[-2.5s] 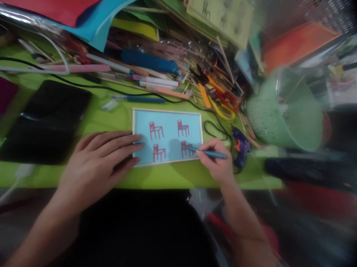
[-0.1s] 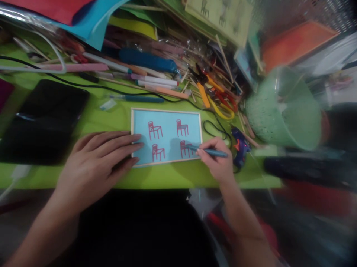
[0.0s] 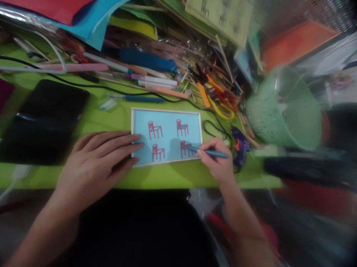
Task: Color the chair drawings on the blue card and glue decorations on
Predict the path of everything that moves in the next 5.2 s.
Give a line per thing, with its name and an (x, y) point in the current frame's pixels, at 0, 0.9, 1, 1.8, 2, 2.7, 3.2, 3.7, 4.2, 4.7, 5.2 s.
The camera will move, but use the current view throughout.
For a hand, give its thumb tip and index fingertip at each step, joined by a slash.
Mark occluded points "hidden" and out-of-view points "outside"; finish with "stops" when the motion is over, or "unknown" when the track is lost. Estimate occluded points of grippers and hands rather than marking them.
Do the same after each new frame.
right hand: (198, 151)/(202, 151) (198, 151)/(202, 152) (199, 151)/(203, 151) (197, 152)/(202, 153) (199, 151)/(203, 152) (199, 152)/(203, 152) (201, 150)/(206, 152) (203, 149)/(207, 152) (205, 149)/(210, 151) stops

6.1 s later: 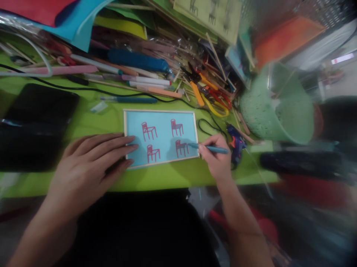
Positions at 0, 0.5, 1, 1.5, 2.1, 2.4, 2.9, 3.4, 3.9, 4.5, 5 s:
right hand: (200, 146)/(205, 148) (200, 146)/(205, 148) (200, 146)/(204, 148) (198, 147)/(203, 149) (199, 146)/(203, 148) (199, 146)/(203, 148) (197, 150)/(200, 147) (193, 150)/(197, 149) (193, 150)/(198, 149) (198, 147)/(203, 149) (199, 147)/(203, 148)

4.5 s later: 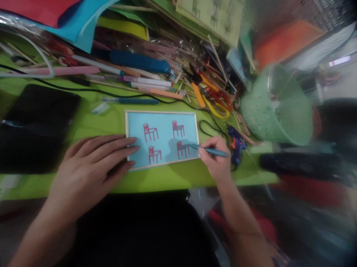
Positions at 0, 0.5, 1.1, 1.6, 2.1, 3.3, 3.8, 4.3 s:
right hand: (199, 149)/(204, 150) (201, 148)/(205, 149) (192, 153)/(197, 151) (194, 152)/(198, 151) (194, 152)/(198, 150) (204, 146)/(207, 146) (199, 149)/(201, 146) (193, 151)/(196, 149)

